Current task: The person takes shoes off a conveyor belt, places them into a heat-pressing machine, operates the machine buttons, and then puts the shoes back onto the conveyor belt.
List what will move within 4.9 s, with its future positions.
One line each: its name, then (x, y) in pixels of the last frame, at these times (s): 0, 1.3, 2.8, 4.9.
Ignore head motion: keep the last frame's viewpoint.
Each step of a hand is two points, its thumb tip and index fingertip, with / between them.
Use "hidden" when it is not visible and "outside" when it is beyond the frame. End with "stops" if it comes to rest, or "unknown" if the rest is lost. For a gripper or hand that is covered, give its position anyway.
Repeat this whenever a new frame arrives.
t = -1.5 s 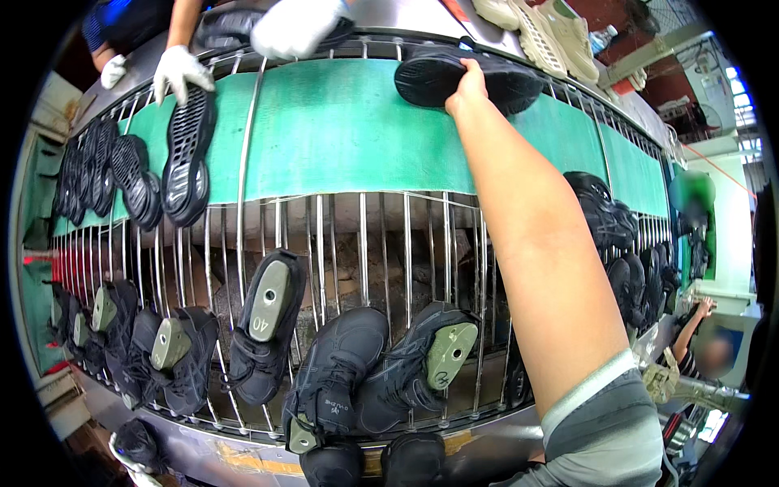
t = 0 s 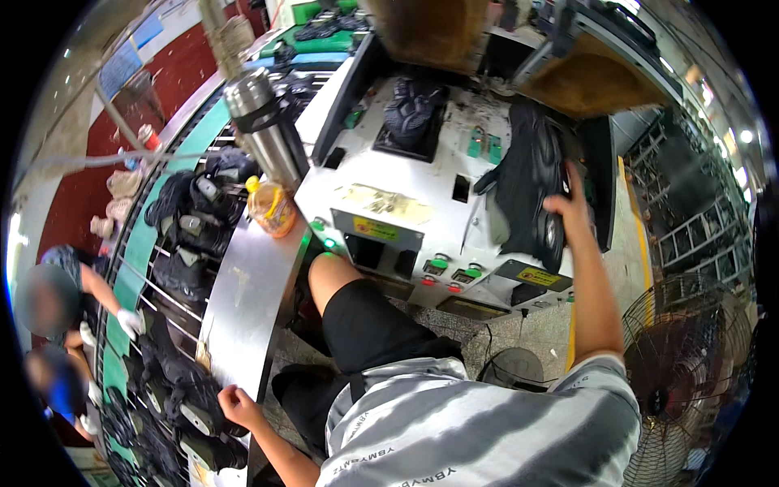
black sneaker on green last: (531, 183) (556, 171) hidden hidden
black sneaker on green last: (411, 112) (411, 112) hidden (438, 132)
black sneaker on green last: (197, 394) (197, 394) (176, 309) (181, 298)
left hand: (235, 393)/(232, 389) (475, 286)/(477, 284) (189, 312)/(171, 322) (272, 354)/(264, 350)
right hand: (550, 202)/(564, 163) (586, 301)/(574, 304) (335, 278)/(345, 281) (405, 168)/(441, 146)

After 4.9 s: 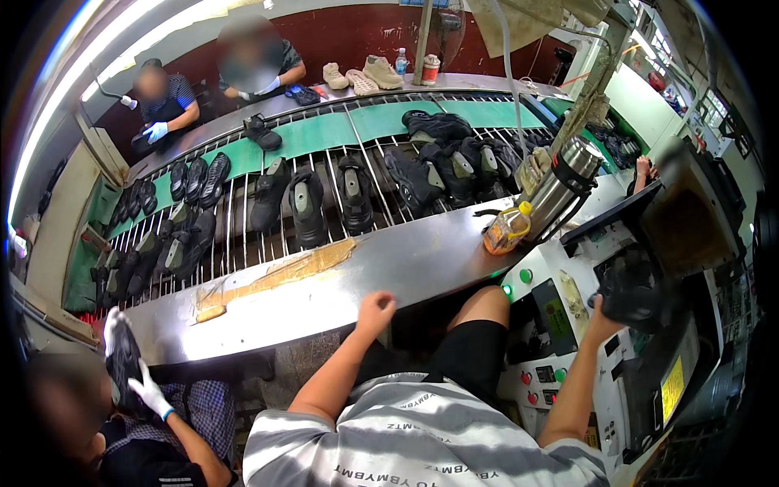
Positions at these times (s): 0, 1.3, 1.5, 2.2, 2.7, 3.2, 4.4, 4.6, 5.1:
black sneaker on green last: (633, 295) (303, 351) (287, 375) (258, 309) (256, 293) stops
black sneaker on green last: (124, 362) (124, 362) (264, 251) (329, 257) (416, 300) (485, 314) (627, 278) (631, 267) (625, 277)
left hand: (392, 305)/(388, 296) (270, 391)/(281, 371) (256, 420)/(266, 392) (255, 340)/(235, 330) (323, 337)/(307, 321) (452, 292)/(474, 301) (432, 303)/(436, 296) (470, 299)/(472, 292) (454, 306)/(456, 296)
right hand: (600, 296)/(626, 304) (340, 280)/(344, 257) (289, 262)/(296, 239) (345, 251)/(335, 214) (426, 275)/(423, 246) (471, 266)/(476, 254) (634, 268)/(649, 281) (627, 280)/(639, 285) (667, 386)/(673, 388)

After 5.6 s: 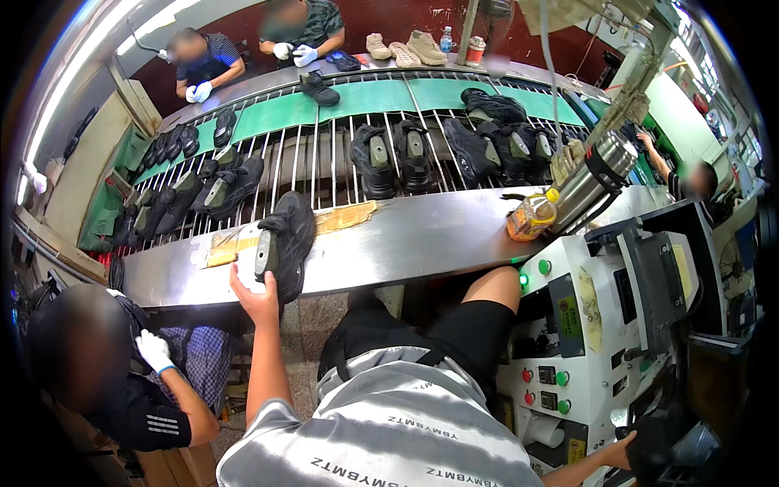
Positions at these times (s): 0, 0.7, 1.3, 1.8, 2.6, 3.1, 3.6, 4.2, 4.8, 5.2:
black sneaker on green last: (663, 444) (418, 258) (335, 246) (327, 193) (319, 188) (305, 193) (357, 177) (374, 154) stops
black sneaker on green last: (286, 245) (279, 193) (277, 175) stops
black sneaker on green last: (493, 106) (493, 106) (493, 106) (493, 106) (493, 106) (490, 103) (481, 89) (408, 175) (514, 274) (617, 406)
left hand: (271, 275)/(240, 263) (283, 197)/(260, 197) (341, 290)/(303, 254) (332, 198)/(308, 184) (333, 193)/(309, 181) (320, 201)/(291, 193) (361, 181)/(343, 166) (359, 210)/(396, 193) (472, 270)/(517, 277) (530, 372)/(515, 363)
right hand: (639, 429)/(645, 445) (438, 254)/(384, 262) (347, 248)/(325, 257) (444, 287)/(440, 284) (506, 127)/(516, 130) (512, 118)/(517, 121) (511, 77)/(515, 76) (463, 139)/(448, 131) (576, 287)/(588, 266) (613, 426)/(616, 382)

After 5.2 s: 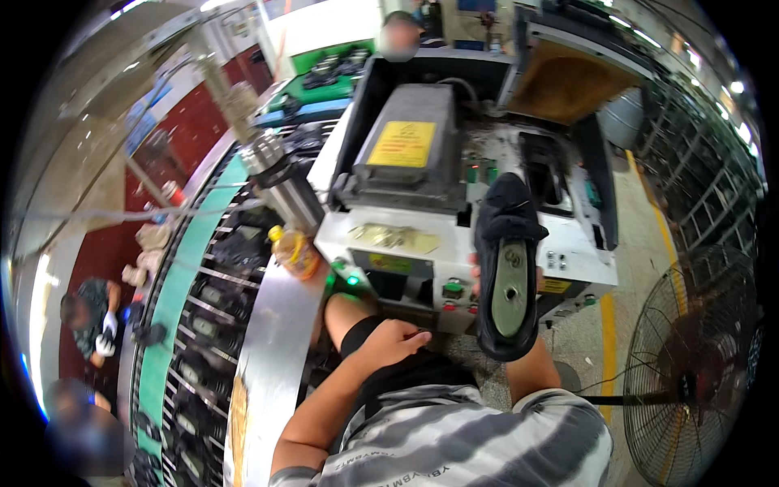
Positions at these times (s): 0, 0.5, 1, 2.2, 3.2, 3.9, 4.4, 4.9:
black sneaker on green last: (204, 371) (204, 371) (204, 371) (204, 371) (195, 397) stops
black sneaker on green last: hidden hidden (412, 154) (430, 153) (406, 171) (246, 475) (247, 471) (232, 474)
black sneaker on green last: (508, 265) (568, 155) (556, 158) hidden hidden hidden hidden hidden
left hand: (428, 339)/(414, 347) (433, 331)/(426, 335) (445, 332)/(438, 335) (228, 425)/(212, 439) (223, 396)/(212, 407) outside/(241, 486) (235, 474)/(232, 475) (189, 440)/(192, 441)
right hand: (537, 266)/(485, 247) (564, 149)/(582, 126) (569, 196)/(579, 185) (410, 135)/(427, 109) (406, 199)/(408, 186) (286, 442)/(261, 436) (310, 258)/(306, 252) (345, 234)/(344, 233)

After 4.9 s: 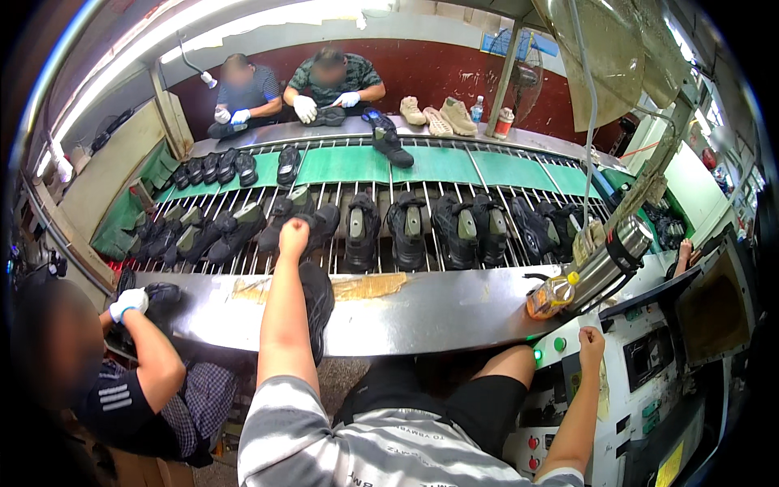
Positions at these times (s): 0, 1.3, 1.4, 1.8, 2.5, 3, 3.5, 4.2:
black sneaker on green last: hidden (230, 134) (230, 134) (230, 134) (230, 134) (230, 134) (230, 134) (349, 151)
left hand: (306, 228)/(305, 230) (342, 251)/(340, 246) (340, 251)/(339, 246) (339, 251)/(338, 245) (333, 250)/(331, 247) (329, 250)/(327, 247) (330, 254)/(328, 251) (335, 179)/(339, 167)
right hand: (581, 333)/(581, 332) (586, 320)/(586, 319) (586, 320)/(586, 319) (586, 321)/(587, 319) (587, 321)/(587, 321) (586, 322)/(586, 321) (586, 321)/(586, 322) (420, 330)/(427, 314)

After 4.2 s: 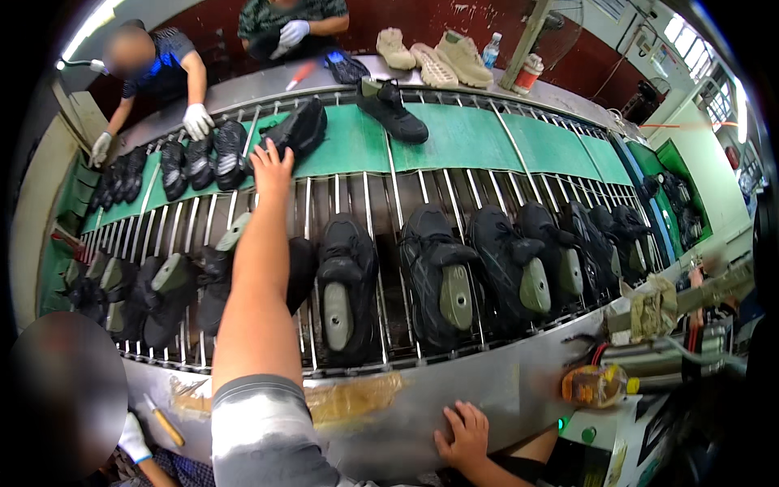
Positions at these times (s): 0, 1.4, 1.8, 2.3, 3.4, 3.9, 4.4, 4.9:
black sneaker on green last: hidden outside outside outside outside outside outside (352, 462)
black sneaker on green last: (293, 133) outside (631, 463) (664, 419) (653, 402) hidden hidden hidden
left hand: (280, 168)/(287, 147) outside (503, 451)/(503, 451) (450, 426)/(449, 428) (494, 445)/(498, 438) (506, 483)/(512, 471) outside (378, 471)/(338, 461)
right hand: (439, 432)/(448, 412) outside (630, 473)/(630, 460) (681, 410)/(685, 416) outside outside outside (300, 445)/(339, 370)

